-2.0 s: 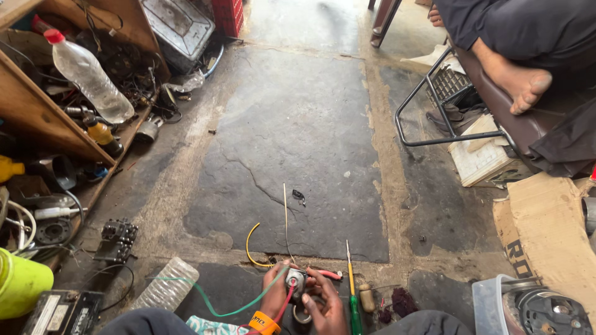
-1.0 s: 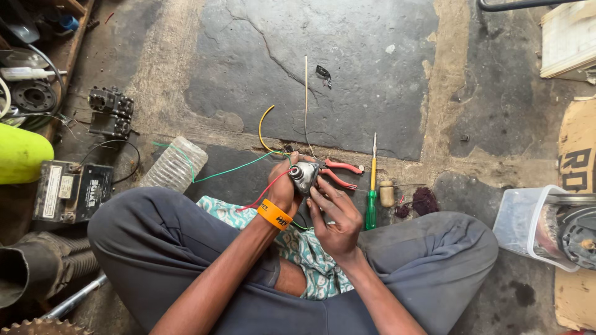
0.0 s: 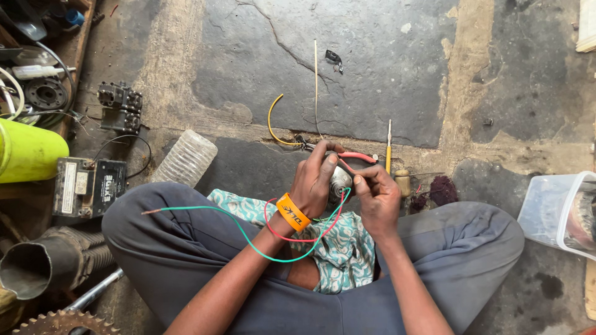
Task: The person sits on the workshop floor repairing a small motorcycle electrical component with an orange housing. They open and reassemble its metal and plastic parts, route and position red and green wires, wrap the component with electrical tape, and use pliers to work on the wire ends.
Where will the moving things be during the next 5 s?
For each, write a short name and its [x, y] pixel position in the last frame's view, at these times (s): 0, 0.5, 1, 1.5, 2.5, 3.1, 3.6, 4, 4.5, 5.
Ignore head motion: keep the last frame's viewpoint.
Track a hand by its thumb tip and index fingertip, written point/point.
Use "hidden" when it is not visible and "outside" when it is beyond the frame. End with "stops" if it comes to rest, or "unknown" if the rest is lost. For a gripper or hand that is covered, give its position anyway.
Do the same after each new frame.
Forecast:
orange turn-signal lamp with red and green wires: [339, 180] [342, 195] [342, 193] [337, 186] [337, 182] [341, 190] [339, 181] [337, 169] [343, 171] [342, 177]
left hand: [332, 154]/[339, 152] [343, 180]/[347, 153] [344, 169]/[344, 146] [327, 146]/[328, 160] [343, 157]/[341, 155] [349, 169]/[349, 165] [339, 152]/[338, 162] [327, 145]/[324, 158] [333, 147]/[332, 156] [329, 146]/[334, 172]
right hand: [356, 176]/[354, 174] [350, 181]/[353, 189] [346, 183]/[343, 178] [357, 172]/[349, 171] [353, 184]/[357, 176] [364, 170]/[357, 181] [355, 180]/[351, 175] [347, 188]/[344, 157] [349, 183]/[348, 158] [371, 166]/[354, 168]

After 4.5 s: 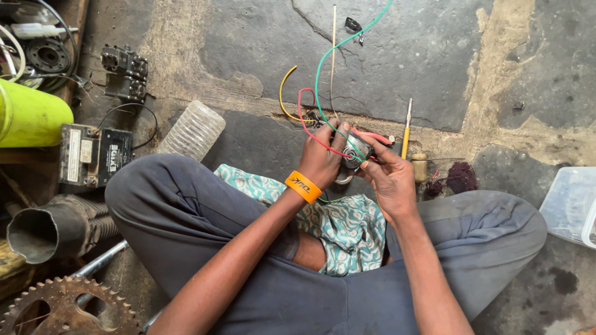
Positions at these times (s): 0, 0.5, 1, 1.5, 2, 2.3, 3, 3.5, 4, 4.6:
orange turn-signal lamp with red and green wires: [356, 151] [354, 157] [348, 153] [337, 154] [339, 147] [340, 140] [374, 130] [370, 133] [375, 133] [378, 137]
left hand: [346, 124]/[345, 134] [343, 123]/[345, 151] [335, 124]/[342, 150] [323, 127]/[329, 143] [325, 122]/[328, 137] [323, 119]/[328, 130] [365, 151]/[372, 107] [357, 144]/[366, 110] [358, 132]/[369, 111] [360, 137]/[371, 120]
right hand: [361, 163]/[362, 137] [386, 146]/[368, 148] [371, 153]/[364, 149] [347, 159]/[352, 154] [357, 149]/[351, 147] [351, 153]/[350, 139] [385, 152]/[388, 126] [379, 154]/[385, 131] [385, 155]/[387, 128] [383, 158]/[390, 126]

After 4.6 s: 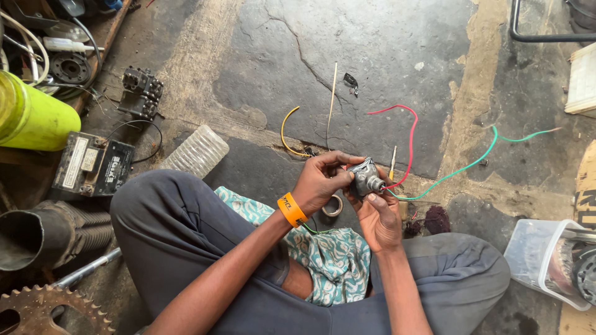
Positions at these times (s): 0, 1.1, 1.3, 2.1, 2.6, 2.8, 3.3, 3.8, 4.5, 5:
orange turn-signal lamp with red and green wires: [366, 178] [364, 195] [365, 194] [366, 193] [364, 191] [360, 189] [361, 189] [348, 202] stops
left hand: [350, 176]/[361, 162] [358, 189]/[361, 178] [357, 190]/[364, 177] [356, 186]/[361, 178] [357, 186]/[359, 178] [353, 177]/[357, 174] [361, 182]/[366, 172] [358, 184]/[364, 182] [355, 179]/[354, 179] [355, 178]/[355, 178]
right hand: [369, 198]/[376, 169] [381, 201]/[372, 176] [385, 202]/[374, 176] [385, 202]/[375, 175] [379, 201]/[372, 174] [380, 199]/[371, 173] [375, 197]/[369, 171] [371, 202]/[354, 180] [372, 202]/[349, 184] [370, 203]/[349, 184]

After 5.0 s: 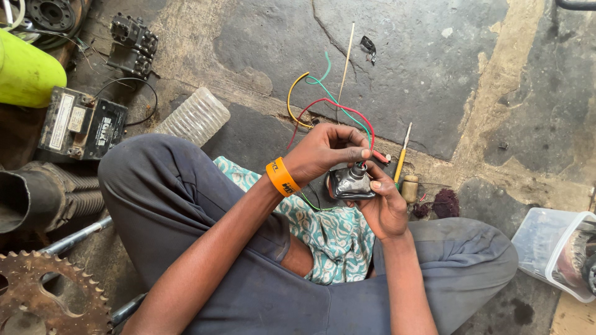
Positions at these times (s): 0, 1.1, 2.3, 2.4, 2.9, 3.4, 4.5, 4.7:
orange turn-signal lamp with red and green wires: [353, 182] [327, 174] [292, 68] [287, 66] [263, 62] [259, 50] [224, 113] [247, 115]
short yellow wire: [289, 100] [289, 100] [289, 100] [289, 100] [289, 100] [289, 100] [297, 157] [347, 121]
left hand: [365, 155]/[365, 155] [338, 96]/[352, 94] [292, 79]/[292, 67] [289, 77]/[284, 68] [256, 61]/[253, 41] [256, 59]/[255, 41] [286, 74]/[287, 55] [326, 108]/[323, 79]
right hand: [378, 183]/[356, 161] [344, 179]/[336, 165] [344, 180]/[336, 172] [342, 181]/[335, 174] [320, 192]/[318, 182] [307, 186]/[306, 176] [340, 168]/[340, 162] [362, 162]/[362, 152]

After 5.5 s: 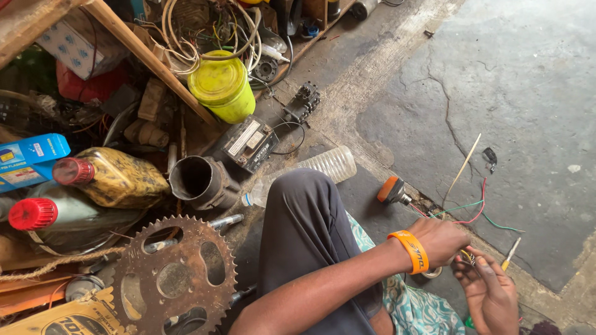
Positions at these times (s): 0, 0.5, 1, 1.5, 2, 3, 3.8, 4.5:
short yellow wire: [467, 255] [466, 256] [467, 257] [424, 288] [465, 256] [411, 289] [461, 260] [461, 258]
left hand: [454, 253]/[454, 248] [458, 255]/[462, 250] [461, 259]/[465, 253] [447, 255]/[447, 251] [462, 248]/[460, 245] [442, 262]/[445, 255] [443, 259]/[446, 253] [453, 260]/[448, 256]
right hand: [482, 264]/[471, 251] [476, 267]/[476, 258] [476, 269]/[476, 261] [473, 259]/[464, 258] [481, 265]/[477, 255] [458, 268]/[460, 255] [459, 269]/[452, 259] [459, 265]/[448, 259]

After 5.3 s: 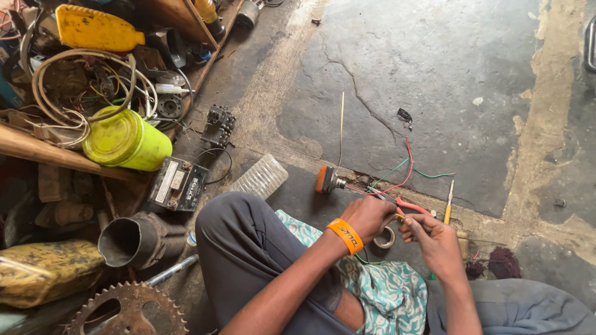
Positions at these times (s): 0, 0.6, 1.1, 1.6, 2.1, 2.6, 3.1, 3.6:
short yellow wire: [399, 217] [395, 229] [389, 227] [398, 214] stops
right hand: [410, 222]/[402, 218] [400, 233]/[395, 221] [396, 229]/[387, 224] [408, 218]/[398, 215] [404, 220]/[395, 214] [408, 215]/[398, 210] [405, 218]/[395, 215] [408, 219]/[401, 212]

